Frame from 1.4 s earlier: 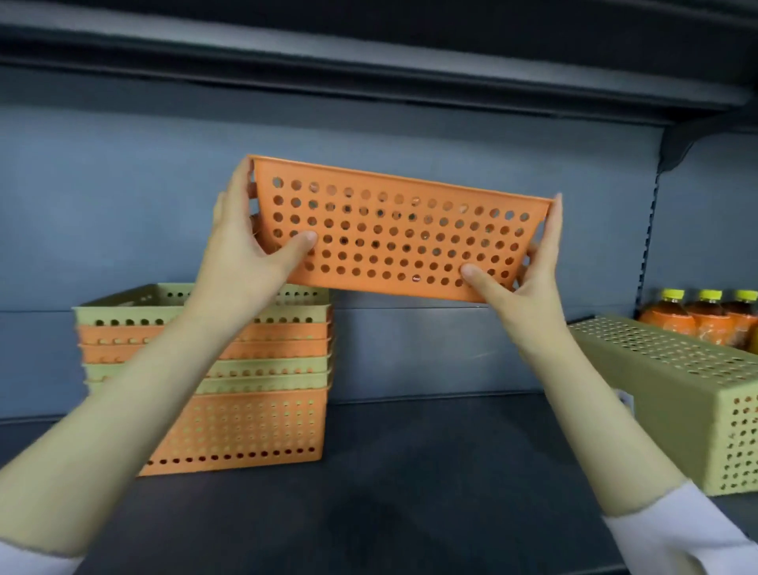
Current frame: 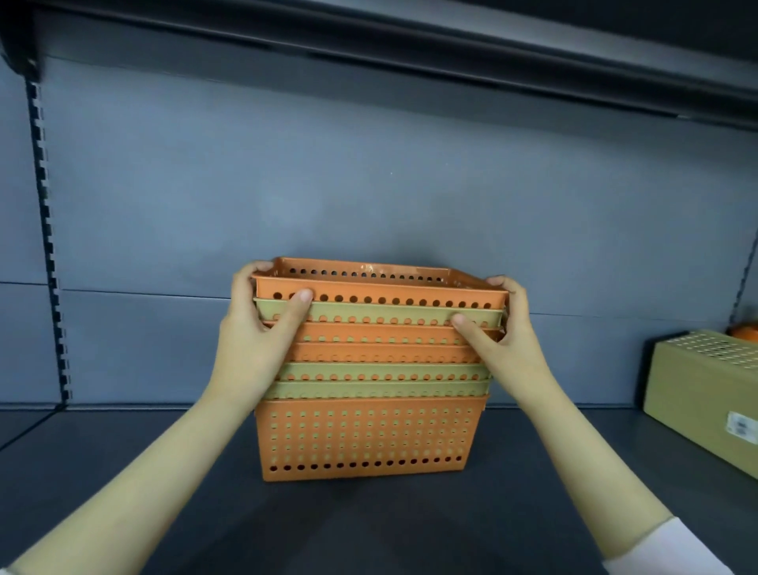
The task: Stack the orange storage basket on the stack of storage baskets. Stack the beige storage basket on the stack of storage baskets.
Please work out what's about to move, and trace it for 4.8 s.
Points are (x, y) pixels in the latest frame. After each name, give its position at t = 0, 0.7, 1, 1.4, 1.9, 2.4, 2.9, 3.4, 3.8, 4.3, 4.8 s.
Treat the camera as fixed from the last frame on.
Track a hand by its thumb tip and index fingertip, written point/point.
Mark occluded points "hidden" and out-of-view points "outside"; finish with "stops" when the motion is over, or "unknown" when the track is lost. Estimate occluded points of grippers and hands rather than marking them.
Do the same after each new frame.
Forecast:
orange perforated storage basket: (379, 286) (639, 312) (705, 320) (705, 320) (705, 320) (705, 320) (705, 320) (705, 320) (705, 320) (705, 320) (664, 324)
beige perforated storage basket: (711, 397) (711, 397) (711, 397) (708, 434) (691, 440) (749, 310) (615, 225) (516, 244) (501, 269) (496, 287) (481, 288)
stack of orange and beige baskets: (373, 382) (373, 382) (373, 382) (373, 382) (373, 382) (373, 382) (373, 382) (373, 382) (373, 382) (373, 382) (543, 393)
left hand: (304, 293)/(279, 267) (588, 360)/(528, 303) outside/(739, 381) outside/(757, 367) outside/(697, 371) outside outside (672, 274)/(657, 151) (642, 277)/(590, 208) (637, 330)/(568, 274) (650, 377)/(521, 325)
right hand: (455, 318)/(481, 282) (676, 338)/(689, 291) outside outside outside outside outside (697, 276)/(734, 211) (680, 280)/(692, 234) (677, 308)/(676, 279) (695, 381)/(672, 322)

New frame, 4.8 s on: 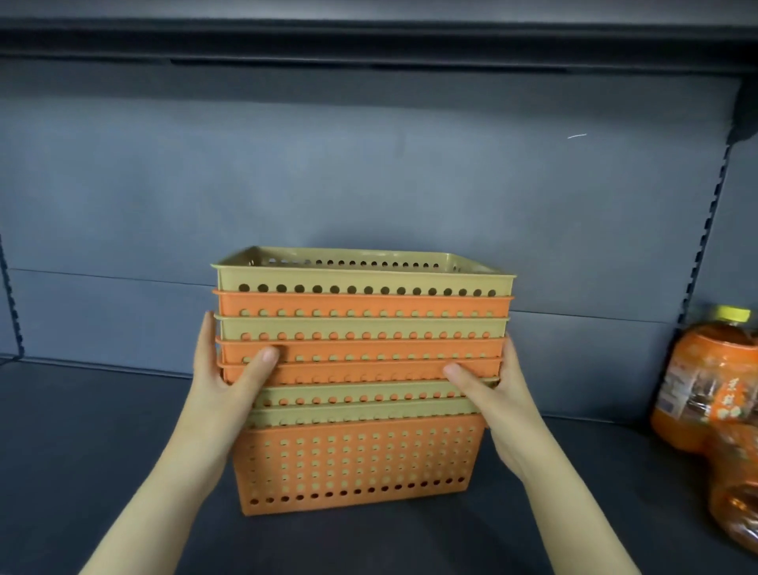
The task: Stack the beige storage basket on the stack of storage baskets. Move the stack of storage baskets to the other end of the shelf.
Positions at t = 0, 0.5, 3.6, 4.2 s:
orange perforated storage basket: (362, 306) (373, 305) outside outside
beige perforated storage basket: (365, 275) (370, 274) outside outside
stack of orange and beige baskets: (361, 382) (370, 377) outside outside
left hand: (283, 357)/(238, 303) (298, 442)/(259, 389) outside outside
right hand: (443, 376)/(476, 312) (444, 405)/(453, 350) outside outside

